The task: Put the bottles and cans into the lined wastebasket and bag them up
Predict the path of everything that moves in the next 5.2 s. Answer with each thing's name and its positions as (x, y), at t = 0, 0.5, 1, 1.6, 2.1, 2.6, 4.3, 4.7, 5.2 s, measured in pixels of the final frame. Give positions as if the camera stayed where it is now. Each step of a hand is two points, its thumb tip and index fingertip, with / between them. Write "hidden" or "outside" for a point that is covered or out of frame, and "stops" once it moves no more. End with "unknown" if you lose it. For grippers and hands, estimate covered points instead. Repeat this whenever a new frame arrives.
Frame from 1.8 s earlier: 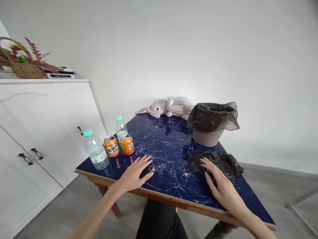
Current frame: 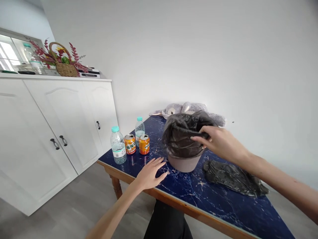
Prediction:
clear bottle with teal cap: (118, 146) (118, 146) (118, 146) (152, 132) (193, 116) hidden hidden hidden hidden
left hand: (168, 174)/(168, 162) (166, 171)/(164, 159) (137, 160)/(137, 154) unknown
right hand: (193, 135)/(200, 135) (217, 180)/(213, 174) (215, 189)/(211, 190) (215, 187)/(210, 190) (216, 185)/(210, 189) (216, 185)/(209, 189) (210, 119)/(212, 120) (196, 113)/(197, 113) (211, 121)/(198, 119)

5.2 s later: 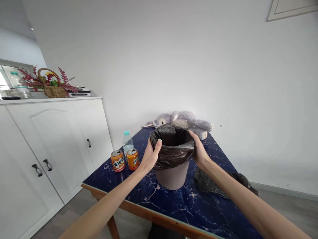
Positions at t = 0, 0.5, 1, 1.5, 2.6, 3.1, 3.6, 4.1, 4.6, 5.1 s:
mauve plastic wastebasket: (171, 167) (180, 173) stops
black bin liner bag: (171, 147) (176, 157) stops
clear bottle with teal cap: (128, 143) (128, 143) (130, 139) (175, 136) (164, 142) stops
orange soda can: (118, 161) (118, 161) (118, 161) (118, 161) (111, 128) (181, 141) (178, 144) (178, 144) hidden hidden
orange soda can: (133, 159) (133, 159) (133, 159) (133, 159) (133, 159) (133, 159) (146, 139) (161, 115) (175, 140) (175, 140)
left hand: (159, 138)/(156, 131) (134, 141)/(133, 132) (129, 130)/(129, 126) (168, 127)/(167, 119) (113, 128)/(100, 124) (180, 141)/(176, 118) unknown
right hand: (191, 131)/(181, 130) (207, 164)/(197, 162) (202, 189)/(198, 186) (202, 189)/(198, 186) (201, 191)/(198, 187) (202, 191)/(198, 186) (203, 192)/(199, 187) (201, 192)/(197, 188) (202, 191)/(197, 190) (199, 137)/(199, 139)

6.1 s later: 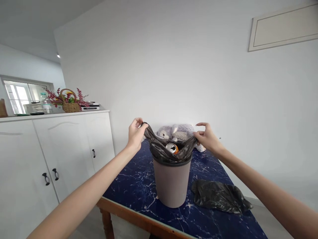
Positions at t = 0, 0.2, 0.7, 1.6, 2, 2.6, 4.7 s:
black bin liner bag: (171, 152) (171, 145) (174, 148) (174, 154) (175, 152) (179, 145) (176, 139)
left hand: (149, 126)/(143, 123) (145, 120)/(139, 117) (146, 124)/(140, 120) (150, 133)/(144, 132) (157, 144)/(155, 142) (156, 121)/(152, 124) (176, 128)/(173, 132)
right hand: (192, 134)/(197, 127) (198, 126)/(203, 121) (199, 138)/(204, 139) (190, 151)/(204, 156) (196, 135)/(202, 140) (197, 114)/(201, 121) (179, 135)/(183, 138)

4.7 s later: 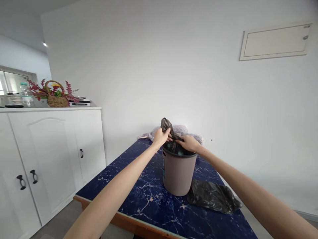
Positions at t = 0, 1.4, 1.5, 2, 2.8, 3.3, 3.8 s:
black bin liner bag: (172, 139) (141, 157) (141, 171) (142, 188) (149, 202) (146, 205) (146, 201)
right hand: (175, 136)/(180, 139) (163, 105)/(164, 96) (150, 116)/(151, 107) (142, 149)/(150, 135) (164, 146)/(160, 155) (155, 152)/(156, 162) (167, 149)/(165, 156)

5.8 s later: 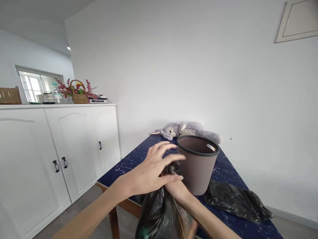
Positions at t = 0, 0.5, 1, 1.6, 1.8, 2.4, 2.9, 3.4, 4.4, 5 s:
black bin liner bag: (161, 212) (169, 204) (173, 205) (169, 204) (167, 200) (163, 172) (158, 179) (154, 183) (145, 194) (230, 215)
left hand: (178, 178)/(187, 163) (165, 183)/(167, 171) (161, 182)/(155, 184) (168, 171)/(167, 177) (162, 155)/(164, 150) (157, 136)/(156, 138) (148, 148)/(146, 152) (143, 151)/(139, 156) (122, 164)/(125, 167) (132, 167)/(130, 170)

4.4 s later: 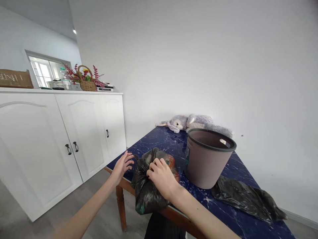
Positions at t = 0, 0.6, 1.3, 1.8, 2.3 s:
black bin liner bag: (153, 182) (252, 214) (242, 159) (238, 163) (242, 159)
left hand: (130, 152)/(132, 155) (139, 156)/(136, 158) (140, 155)/(137, 157) stops
right hand: (152, 177)/(149, 179) (265, 193)/(256, 178) (237, 145)/(237, 146) (235, 153)/(231, 152) (254, 214)/(254, 214)

